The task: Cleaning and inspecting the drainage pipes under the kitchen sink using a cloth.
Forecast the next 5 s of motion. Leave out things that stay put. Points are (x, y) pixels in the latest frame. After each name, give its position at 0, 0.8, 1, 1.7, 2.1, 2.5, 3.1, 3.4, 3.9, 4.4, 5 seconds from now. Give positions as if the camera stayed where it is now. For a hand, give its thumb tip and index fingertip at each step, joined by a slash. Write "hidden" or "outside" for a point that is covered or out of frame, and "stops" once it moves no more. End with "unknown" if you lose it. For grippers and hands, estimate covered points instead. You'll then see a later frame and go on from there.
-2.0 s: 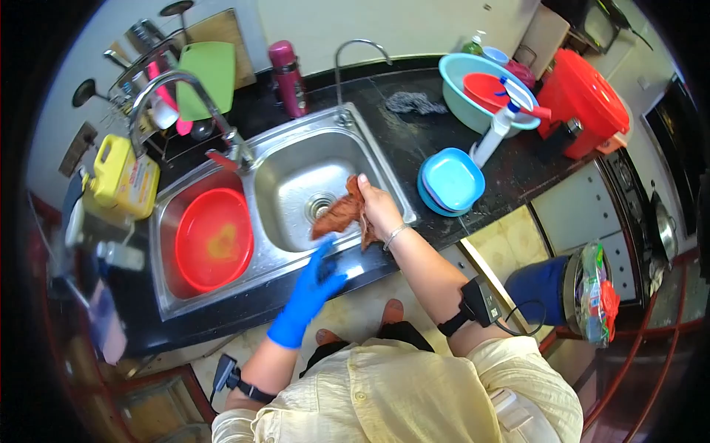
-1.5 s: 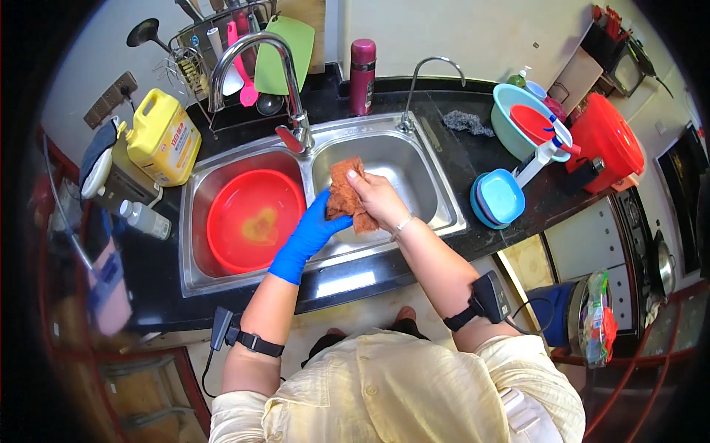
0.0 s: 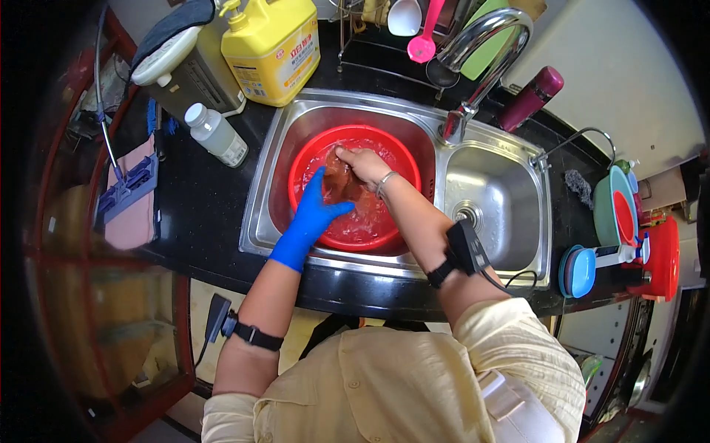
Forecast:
orange-brown cloth: (339, 183) (380, 147) (376, 142) (357, 199) (363, 152) (371, 157) (368, 155) (364, 165) (362, 172) (354, 165) (383, 154)
left hand: (348, 202)/(325, 169) (391, 153)/(382, 140) (381, 144)/(371, 133) (348, 226)/(345, 197) (358, 170)/(355, 146) (361, 138)/(366, 128) (386, 143)/(393, 121) (388, 134)/(393, 124) (379, 142)/(380, 139) (358, 146)/(360, 140) (353, 121)/(364, 119)
right hand: (337, 155)/(334, 162) (409, 135)/(372, 136) (414, 139)/(363, 139) (364, 188)/(373, 191) (390, 131)/(378, 129) (395, 145)/(360, 156) (357, 171)/(353, 166) (347, 181)/(355, 174) (344, 181)/(346, 173) (343, 177)/(349, 177) (385, 179)/(378, 169)

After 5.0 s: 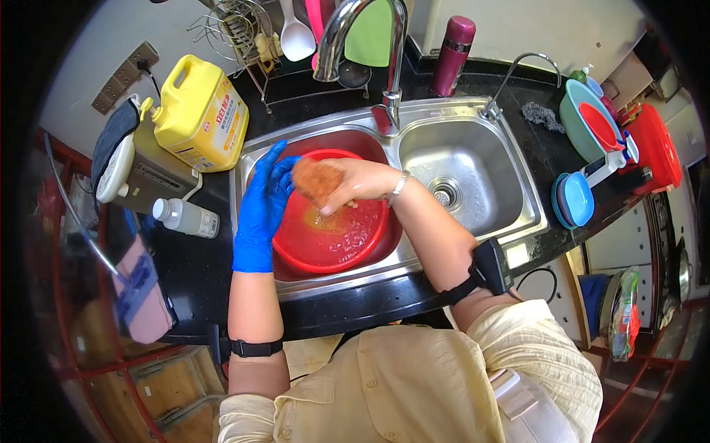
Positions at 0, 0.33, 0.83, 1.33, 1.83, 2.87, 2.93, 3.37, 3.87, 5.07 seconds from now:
orange-brown cloth: (316, 181) (318, 183) (305, 185) (323, 166) (313, 164) (459, 245) (493, 250) (526, 263) (465, 273) (434, 209)
left hand: (282, 163)/(294, 155) (305, 184)/(313, 176) (295, 155)/(297, 153) (308, 169)/(318, 154) (296, 178)/(302, 167) (445, 221)/(425, 178) (462, 220)/(441, 178) (552, 327)/(562, 304) (460, 279)/(462, 266) (393, 226)/(394, 223)
right hand: (326, 202)/(320, 195) (318, 196)/(330, 160) (327, 168)/(294, 171) (344, 126)/(346, 131) (320, 145)/(317, 136) (494, 229)/(458, 222) (526, 224)/(493, 215) (528, 287)/(514, 274) (470, 271)/(464, 261) (423, 211)/(419, 210)

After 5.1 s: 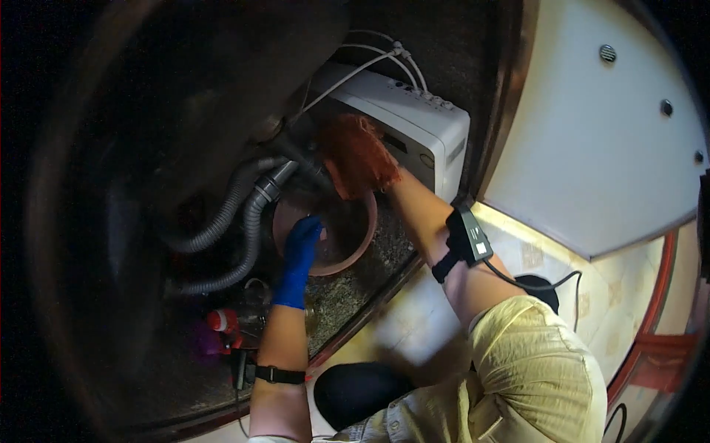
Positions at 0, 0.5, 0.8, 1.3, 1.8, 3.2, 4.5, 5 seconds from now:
orange-brown cloth: (357, 155) (318, 171) (311, 167) (317, 162) (317, 159) (314, 161) (346, 163) (347, 156)
dark gray drain pipe with elbow: (305, 164) (284, 152) (281, 156) (284, 154) (280, 157) (281, 153) (329, 158) (329, 158)
left hand: (320, 225)/(323, 221) (321, 216)/(304, 202) (329, 194)/(305, 179) (323, 183)/(300, 174) (311, 180)/(296, 172) (298, 190)/(307, 176) (319, 216)/(345, 209) (366, 197)/(408, 159)
right hand: (340, 170)/(334, 173) (300, 192)/(305, 153) (308, 178)/(301, 154) (298, 173)/(300, 159) (304, 177)/(304, 164) (299, 174)/(299, 158) (360, 129)/(332, 146) (360, 122)/(335, 138)

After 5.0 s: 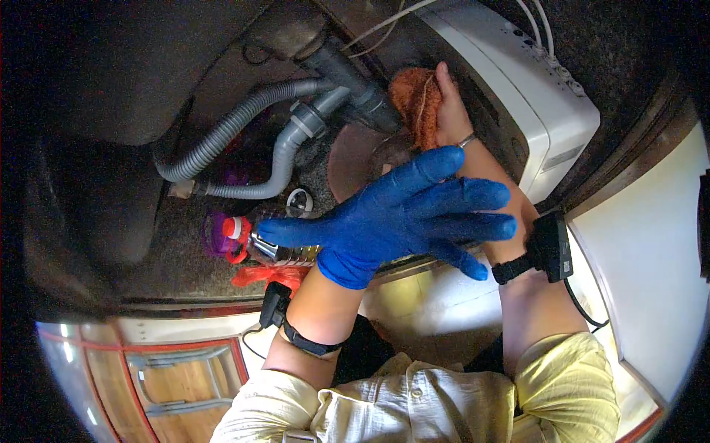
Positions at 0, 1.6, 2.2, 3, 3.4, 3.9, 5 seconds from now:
orange-brown cloth: (416, 102) (423, 118) (380, 126) (379, 107) stops
dark gray drain pipe with elbow: (372, 105) (370, 101) (343, 83) (347, 87) (350, 87) (351, 88) (339, 85)
left hand: (362, 191)/(457, 151) (394, 130)/(388, 118) (363, 177)/(359, 164) (355, 232)/(353, 214) (361, 228)/(357, 209) (321, 162)/(289, 141) (318, 122)/(302, 101)
right hand: (443, 65)/(407, 76) (424, 135)/(417, 131) (365, 135)/(378, 94) (348, 122)/(367, 80) (352, 121)/(372, 84) (353, 116)/(373, 90) (347, 117)/(368, 98)

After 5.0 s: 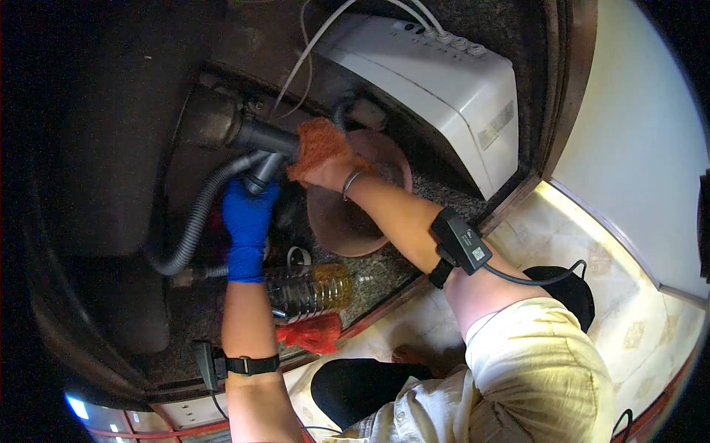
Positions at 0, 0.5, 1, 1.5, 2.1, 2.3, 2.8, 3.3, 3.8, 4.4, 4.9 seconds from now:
orange-brown cloth: (319, 146) (316, 150) (313, 155) (310, 149) (310, 156) (309, 149) (311, 150) (308, 148) (310, 150) (294, 230) (328, 179)
dark gray drain pipe with elbow: (283, 143) (249, 143) (276, 141) (274, 140) (273, 143) (273, 139) (278, 141) (274, 139) (277, 140) (314, 154) (286, 140)
right hand: (296, 170)/(309, 146) (285, 180)/(293, 148) (291, 169)/(295, 137) (288, 167)/(293, 126) (283, 174)/(286, 131) (284, 167)/(291, 121) (292, 174)/(290, 141) (284, 161)/(287, 131) (297, 180)/(289, 139) (252, 273)/(250, 214) (271, 207)/(291, 121)

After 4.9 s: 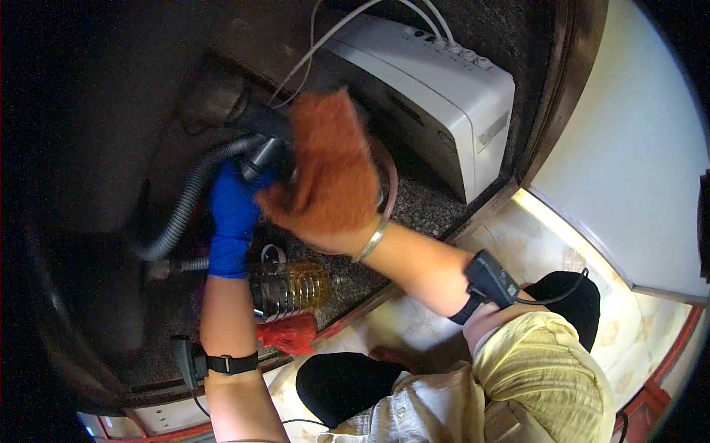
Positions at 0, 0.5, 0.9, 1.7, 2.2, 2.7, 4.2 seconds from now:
orange-brown cloth: (327, 166) (311, 138) (306, 139) (346, 94) (370, 290) (373, 259) (322, 152)
dark gray drain pipe with elbow: (277, 128) (275, 129) (267, 125) (297, 145) (290, 145) (303, 145) (293, 131)
left hand: (266, 174)/(244, 158) (265, 168)/(249, 153) (267, 169)/(250, 154) (305, 206)/(275, 187) (286, 162)/(284, 150) (308, 147)/(302, 130) (318, 272)/(302, 249)
right hand: (265, 191)/(297, 104) (288, 176)/(292, 135) (282, 159)/(288, 134) (314, 95)/(328, 71) (337, 305)/(339, 304) (347, 281)/(340, 273) (310, 156)/(298, 139)

